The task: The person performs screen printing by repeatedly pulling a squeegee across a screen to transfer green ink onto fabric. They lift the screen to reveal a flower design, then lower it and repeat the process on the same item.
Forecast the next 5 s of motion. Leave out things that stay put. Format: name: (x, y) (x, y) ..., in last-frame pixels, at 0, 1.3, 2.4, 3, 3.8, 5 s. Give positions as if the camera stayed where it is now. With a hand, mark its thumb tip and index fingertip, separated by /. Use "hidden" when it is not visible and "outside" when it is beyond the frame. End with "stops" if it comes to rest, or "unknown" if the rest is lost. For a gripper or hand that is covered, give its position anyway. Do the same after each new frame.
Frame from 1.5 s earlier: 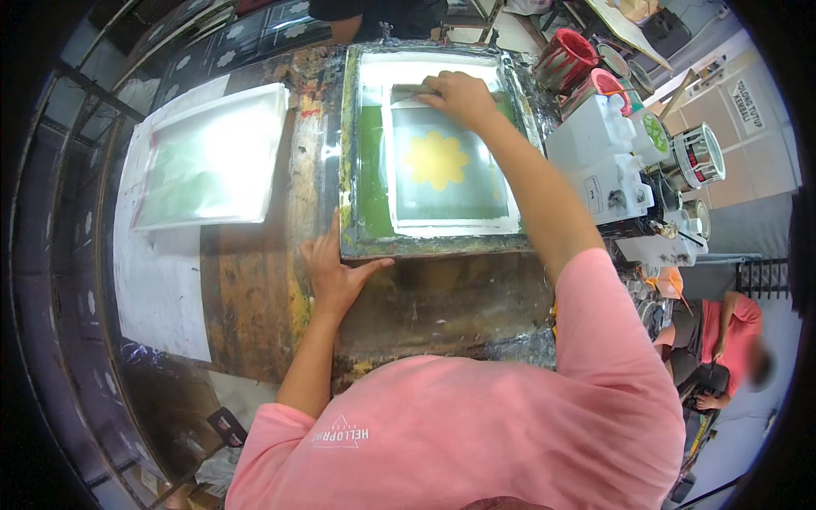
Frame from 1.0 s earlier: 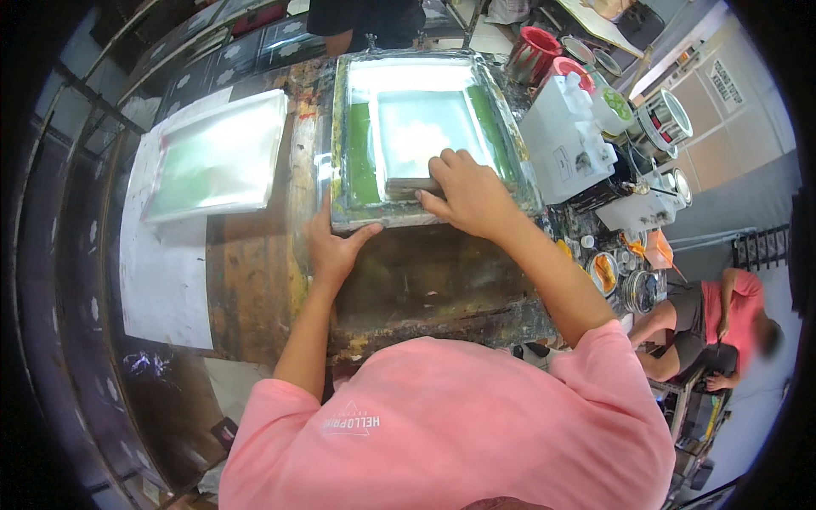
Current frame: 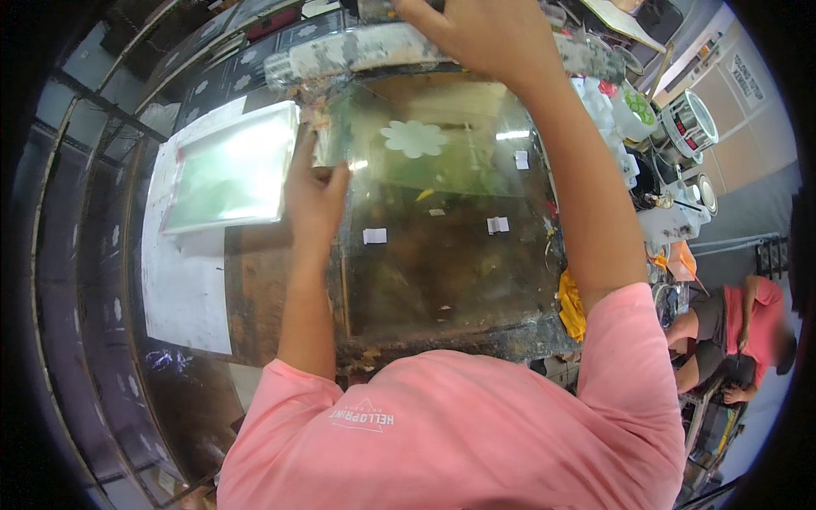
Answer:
wooden squeegee: (389, 8) (409, 16) hidden hidden hidden hidden
screen printing frame: (440, 45) (433, 55) (455, 52) (444, 65) (410, 50) (415, 55)
clear plastic sheet: (413, 139) (243, 80) hidden hidden hidden hidden
clear plastic sheet: hidden (225, 173) (429, 165) (428, 173) (409, 178) (409, 178)
left hand: (345, 165)/(314, 140) (237, 182)/(242, 177) (500, 248)/(479, 183) (519, 257)/(497, 188) (237, 204)/(212, 211) (138, 198)/(118, 209)
right hand: outside/(448, 15) (411, 22)/(448, 23) (408, 8)/(449, 20) outside/(454, 13) (409, 7)/(454, 21) (404, 22)/(450, 31)

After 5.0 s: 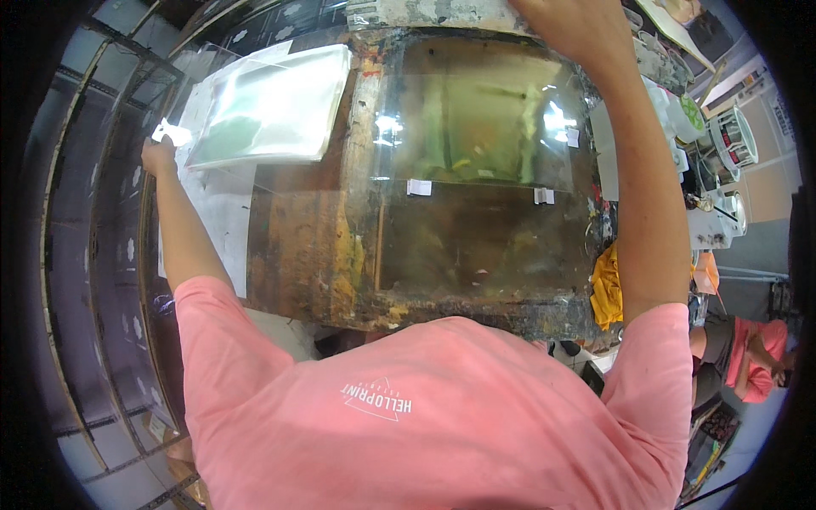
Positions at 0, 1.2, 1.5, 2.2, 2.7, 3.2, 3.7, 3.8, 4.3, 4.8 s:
wooden squeegee: hidden hidden hidden hidden hidden (487, 91) (475, 184) (473, 170) (469, 43) (479, 162)
screen printing frame: (491, 13) (501, 18) (495, 13) (491, 17) (496, 14) (499, 78) (495, 115) stops
clear plastic sheet: (474, 127) (485, 128) (480, 130) (475, 130) (483, 130) (481, 163) stops
left hand: (168, 131)/(144, 141) (532, 240)/(511, 180) (534, 241)/(516, 180) (535, 239)/(514, 173) (534, 240)/(515, 176) (427, 126)/(385, 92) (436, 217)/(398, 166) (435, 220)/(398, 172) (436, 218)/(393, 162) (436, 208)/(391, 156)
right hand: outside outside outside outside outside (491, 94)/(517, 73) (484, 205)/(492, 184) (482, 188)/(491, 167) (470, 49)/(481, 44) (484, 173)/(501, 156)

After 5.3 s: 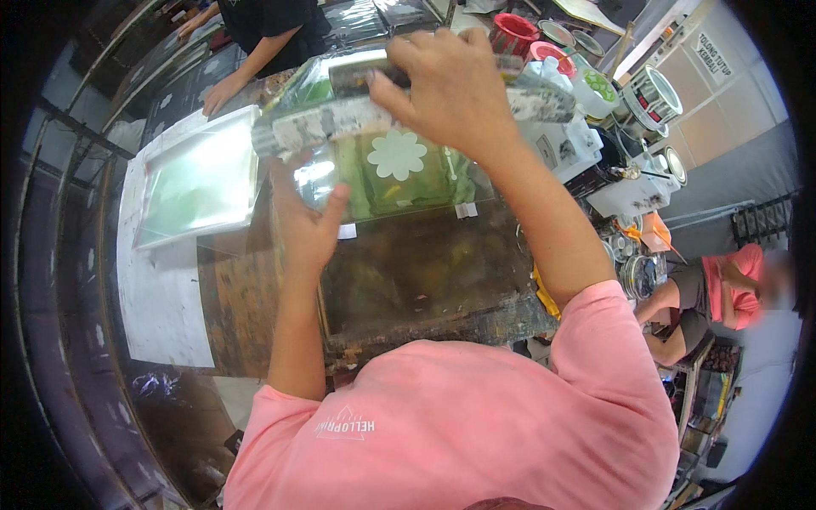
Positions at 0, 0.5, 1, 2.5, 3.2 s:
wooden squeegee: (370, 76) (353, 15) (354, 10) (337, 10) hidden
screen printing frame: (408, 92) (390, 52) (392, 40) (389, 37) (383, 44)
clear plastic sheet: hidden hidden hidden (339, 155) (395, 159)
left hand: (343, 182)/(289, 149) (384, 211)/(328, 182) (380, 165)/(330, 142) (402, 202)/(382, 179) (487, 251)/(459, 185)
right hand: (376, 76)/(408, 66) (366, 11)/(406, 21) (366, 8)/(404, 6) (366, 2)/(411, 12) outside/(409, 9)

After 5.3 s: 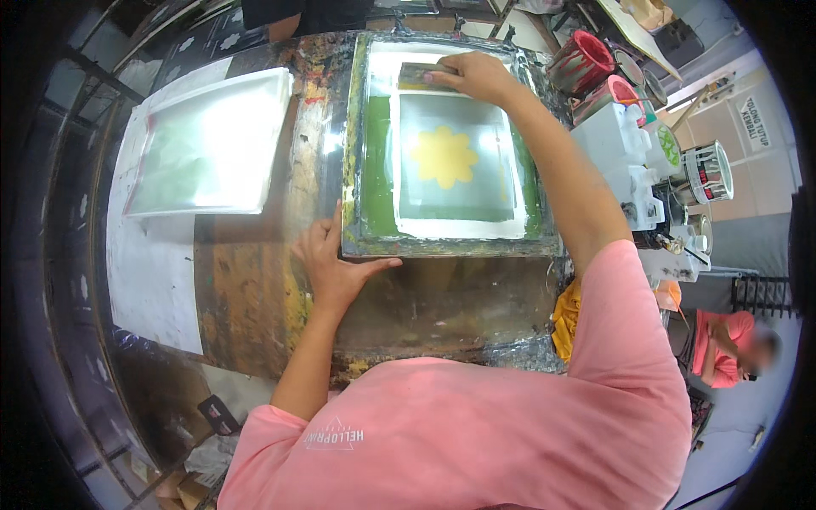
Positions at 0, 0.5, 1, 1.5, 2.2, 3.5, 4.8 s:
wooden squeegee: (427, 75) (433, 197) (457, 91) outside outside hidden (429, 224)
screen printing frame: (451, 145) (451, 145) (473, 107) (460, 20) (447, 42) (479, 53) (449, 144)
clear plastic sheet: hidden hidden (454, 188) (447, 158) (215, 141) hidden hidden
left hand: (397, 263)/(343, 201) (397, 251)/(339, 196) (397, 192)/(317, 135) (408, 174)/(362, 143) (194, 157)/(162, 146) (507, 262)/(491, 187) (396, 253)/(344, 198)
right hand: (426, 83)/(442, 76) (437, 209)/(459, 188) (470, 96)/(506, 84) outside (494, 2)/(529, 6) outside/(526, 17) (439, 240)/(454, 223)

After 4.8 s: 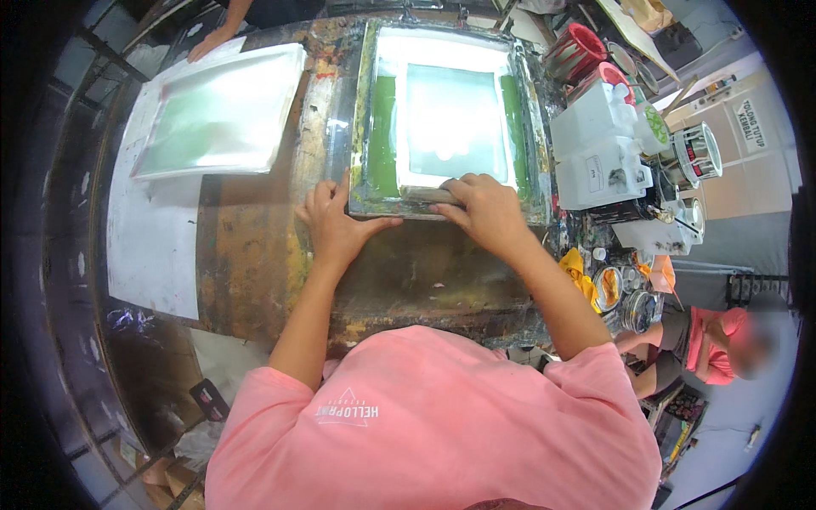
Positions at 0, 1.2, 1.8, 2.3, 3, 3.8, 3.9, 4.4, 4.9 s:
wooden squeegee: (428, 194) (435, 184) (461, 50) outside outside outside outside outside outside
screen printing frame: (449, 121) (449, 113) (473, 71) (472, 23) (472, 18) (471, 22) (468, 23) (476, 18) outside
clear plastic sheet: hidden hidden (455, 137) (451, 131) (207, 120) (274, 25) (274, 25) (274, 25) hidden
left hand: (395, 224)/(347, 170) (394, 223)/(346, 169) (399, 156)/(321, 97) (406, 174)/(362, 133) (148, 168)/(117, 168) (437, 184)/(399, 131) (435, 180)/(402, 127) (436, 179)/(413, 135) (440, 151)/(417, 133)
right hand: (438, 208)/(452, 194) (440, 197)/(459, 182) (472, 59)/(503, 49) outside/(523, 4) outside outside outside outside outside

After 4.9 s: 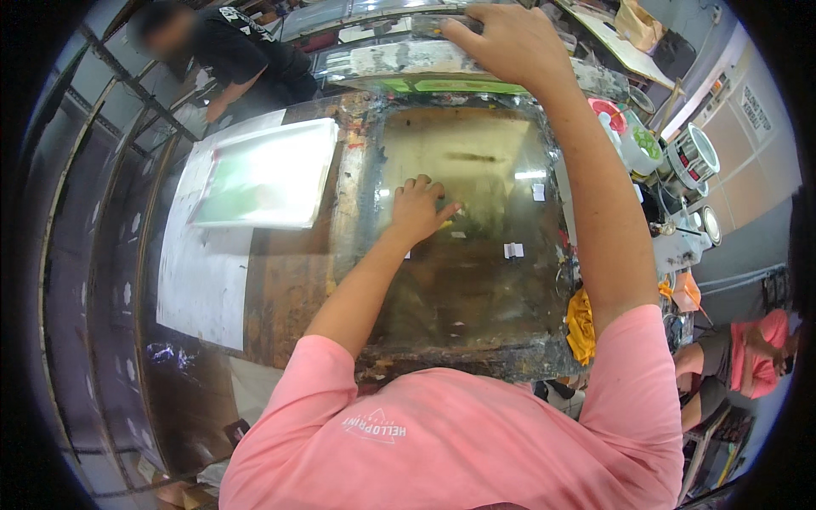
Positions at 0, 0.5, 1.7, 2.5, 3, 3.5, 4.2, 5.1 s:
wooden squeegee: (444, 25) (452, 27) hidden hidden hidden (446, 233) (439, 133) (447, 199)
screen printing frame: (472, 64) (469, 58) (467, 72) (465, 91) (464, 89) (465, 177) (463, 181) (463, 166)
clear plastic sheet: hidden (261, 179) (390, 181) (451, 199) (454, 198) hidden hidden hidden
left hand: (458, 206)/(438, 192) (291, 192)/(281, 176) (451, 227)/(426, 201) (520, 279)/(498, 225) (511, 245)/(486, 218) (417, 266)/(383, 227) (419, 279)/(375, 228) (409, 227)/(366, 196)
right hand: (451, 30)/(476, 28) (454, 30)/(481, 26) (458, 25)/(490, 34) (448, 25)/(478, 29) (465, 40)/(501, 44) (460, 243)/(471, 228) (441, 137)/(454, 131) (459, 206)/(477, 190)

